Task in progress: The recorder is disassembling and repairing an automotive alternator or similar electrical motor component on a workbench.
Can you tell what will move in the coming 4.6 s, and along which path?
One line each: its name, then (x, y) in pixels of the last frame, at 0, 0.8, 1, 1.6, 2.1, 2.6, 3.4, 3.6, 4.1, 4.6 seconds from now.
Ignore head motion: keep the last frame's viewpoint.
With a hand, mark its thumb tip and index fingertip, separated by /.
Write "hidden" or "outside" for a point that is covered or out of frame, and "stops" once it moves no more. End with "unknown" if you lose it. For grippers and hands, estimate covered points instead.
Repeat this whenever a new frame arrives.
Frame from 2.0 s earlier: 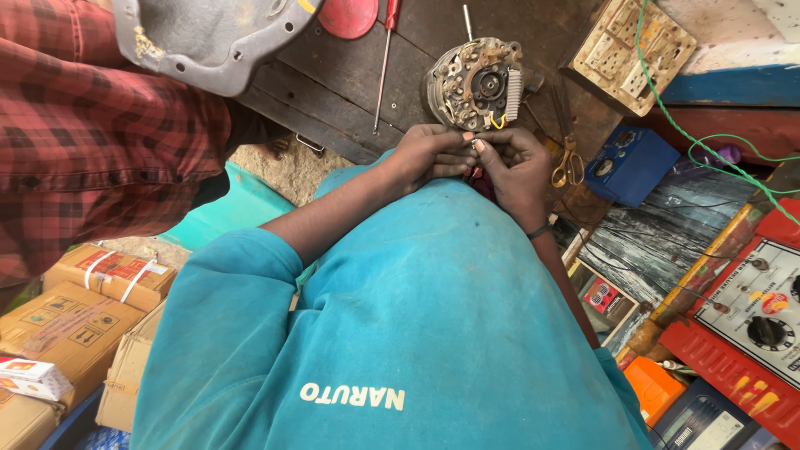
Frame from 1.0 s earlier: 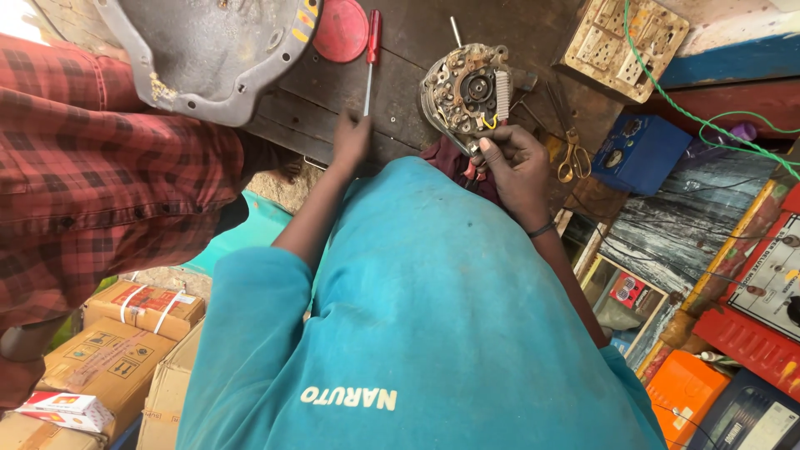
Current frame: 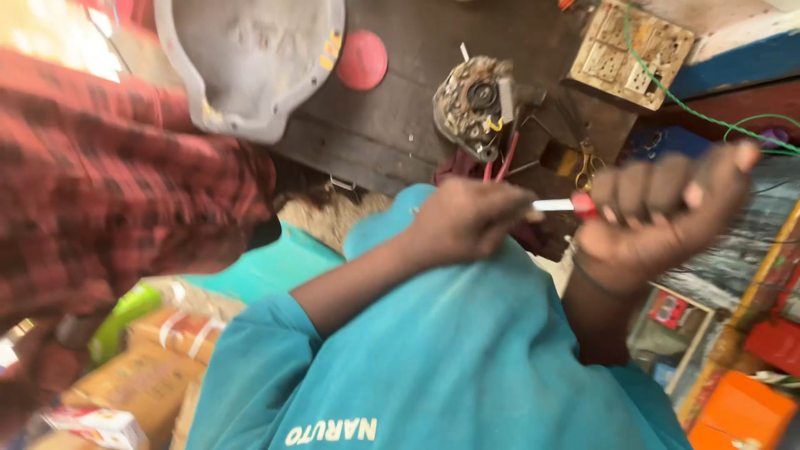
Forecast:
red-handled screwdriver: (582, 205) outside (793, 165) (726, 146) (669, 172) (592, 186) (609, 235) (651, 246) (714, 230) (690, 184)
left hand: (517, 216)/(532, 201) (479, 101)/(478, 93) (536, 97)/(529, 94) (502, 89)/(495, 84) (477, 99)/(477, 87) (466, 137)/(479, 133) (472, 150)/(475, 145) (464, 151)/(470, 143) (462, 144)/(457, 141) (470, 143)/(461, 142)
right hand: (754, 165)/(692, 197) (736, 223)/(746, 218) (705, 195)/(704, 188) (683, 184)/(669, 171) (639, 223)/(676, 233) (572, 242)/(619, 216) (642, 246)/(669, 240) (714, 255)/(747, 239) (756, 241)/(740, 223) (607, 193)/(615, 189)

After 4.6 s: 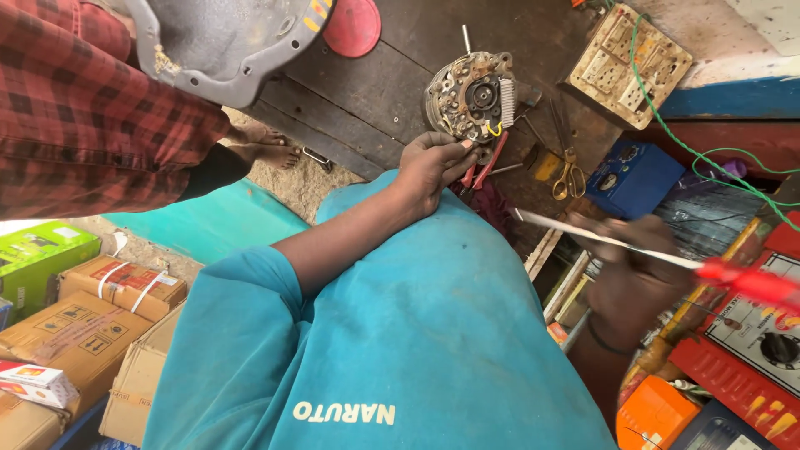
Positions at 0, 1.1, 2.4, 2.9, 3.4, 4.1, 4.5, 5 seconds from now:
red-handled screwdriver: (706, 269) (573, 224) (592, 194) (577, 169) (559, 153) (572, 149) (579, 147) (567, 147)
right hand: (602, 233)/(611, 231) (502, 178)/(511, 172) (513, 157)/(524, 152) (493, 151)/(506, 136) (500, 144)/(500, 136) (508, 137)/(519, 124) (510, 137)/(521, 125) (516, 139)/(512, 131)

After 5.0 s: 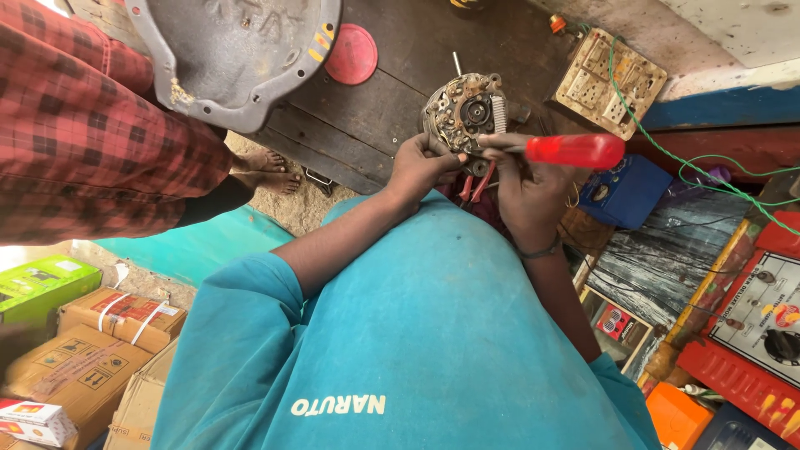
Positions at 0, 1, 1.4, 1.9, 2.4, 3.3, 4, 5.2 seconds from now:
red-handled screwdriver: (541, 149) (548, 140) (536, 121) (556, 139) (626, 196) (564, 197) (609, 210) (556, 183)
left hand: (463, 155)/(445, 153) (468, 164)/(473, 83) (465, 159)/(472, 86) (466, 159)/(466, 90) (460, 164)/(473, 93) (473, 160)/(468, 92) (472, 162)/(468, 92) (469, 159)/(463, 96)
right hand: (495, 145)/(491, 137) (504, 143)/(539, 113) (525, 137)/(574, 102) (546, 149)/(573, 125) (622, 203)/(674, 182) (551, 201)/(591, 181) (601, 215)/(658, 199) (550, 181)/(683, 159)

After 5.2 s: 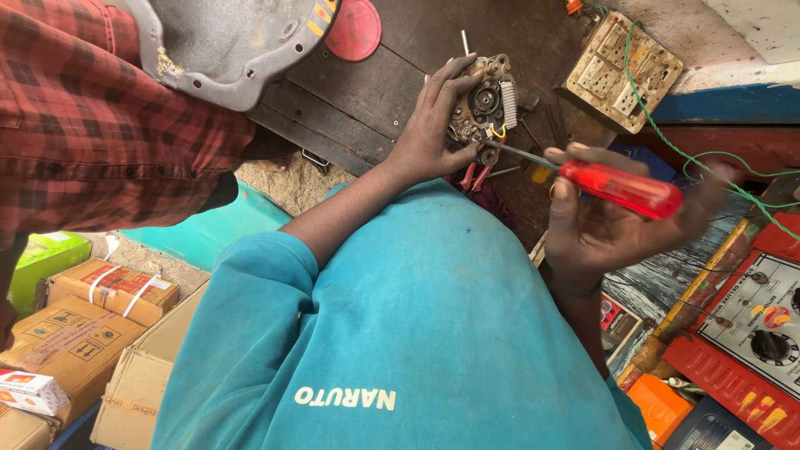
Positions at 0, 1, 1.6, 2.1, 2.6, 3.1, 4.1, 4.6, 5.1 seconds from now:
red-handled screwdriver: (578, 174) (570, 150) (565, 156) (584, 146) (598, 150) (621, 147) (611, 174) (587, 220) (570, 252)
metal alternator: (479, 105) (477, 106) (475, 106) (480, 104) (472, 102) (460, 86) (456, 81) (448, 70) (467, 74)
left hand: (477, 145)/(477, 77) (479, 149)/(474, 81) (477, 148)/(472, 78) (482, 146)/(474, 79) (493, 145)/(490, 58) (497, 132)/(493, 65) (488, 106)/(494, 67) (487, 90)/(493, 59) (505, 110)/(505, 56)
right hand: (569, 171)/(721, 155) (586, 156)/(664, 110) (578, 162)/(643, 125) (595, 154)/(644, 115) (668, 174)/(606, 146) (662, 146)/(598, 132) (644, 179)/(601, 159) unknown

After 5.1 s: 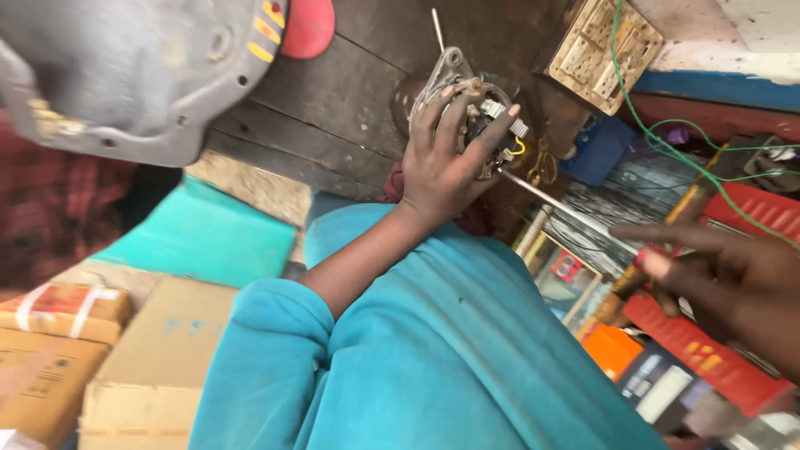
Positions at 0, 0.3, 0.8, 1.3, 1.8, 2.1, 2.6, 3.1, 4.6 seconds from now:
red-handled screwdriver: (553, 264) (542, 271) (534, 246) (527, 222) (560, 231) (590, 240) (590, 240) (590, 240) (550, 198)
metal alternator: (465, 117) (490, 133) (510, 136) (517, 134) (512, 141) (501, 135) (505, 138) (505, 134) (514, 149)
left hand: (506, 155)/(514, 110) (519, 197)/(546, 142) (521, 188)/(566, 143) (516, 193)/(575, 148) (510, 204)/(569, 155) (513, 206)/(577, 134) (515, 198)/(575, 137) (522, 202)/(583, 140) (491, 195)/(557, 151)

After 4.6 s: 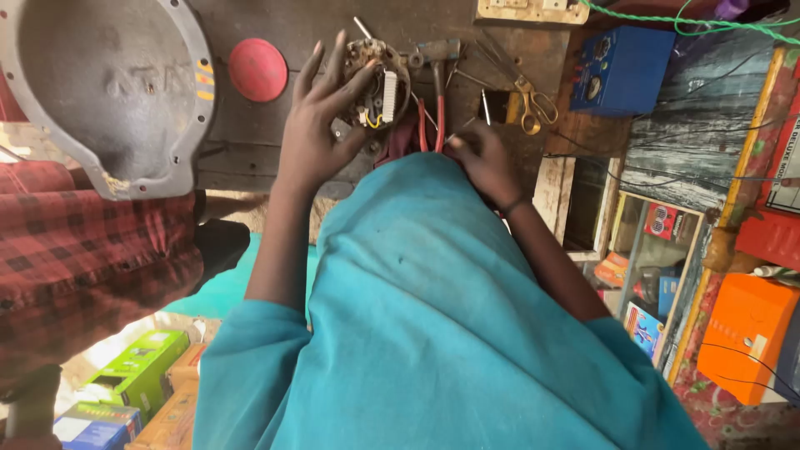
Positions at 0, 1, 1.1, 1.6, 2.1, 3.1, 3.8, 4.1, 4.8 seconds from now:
red-handled screwdriver: (488, 119) (483, 167) (478, 162) (483, 163) (483, 163) (483, 163) (483, 163) (483, 163) hidden
metal alternator: (371, 85) (365, 85) (365, 85) (365, 85) (371, 78) (374, 87) (376, 74) (379, 67) (375, 64)
left hand: (359, 130)/(375, 63) (360, 215)/(351, 193) (361, 217)/(352, 197) (357, 204)/(348, 185) (381, 100)/(301, 56) (370, 104)/(320, 40) (378, 89)/(326, 27) (380, 85)/(327, 17) (371, 92)/(321, 7)
right hand: (451, 142)/(456, 132) (488, 190)/(494, 180) (483, 186)/(489, 173) (500, 166)/(505, 161) (500, 157)/(509, 161) (503, 157)/(508, 167) (461, 120)/(465, 120) (457, 96)/(463, 87) (398, 98)/(393, 47)

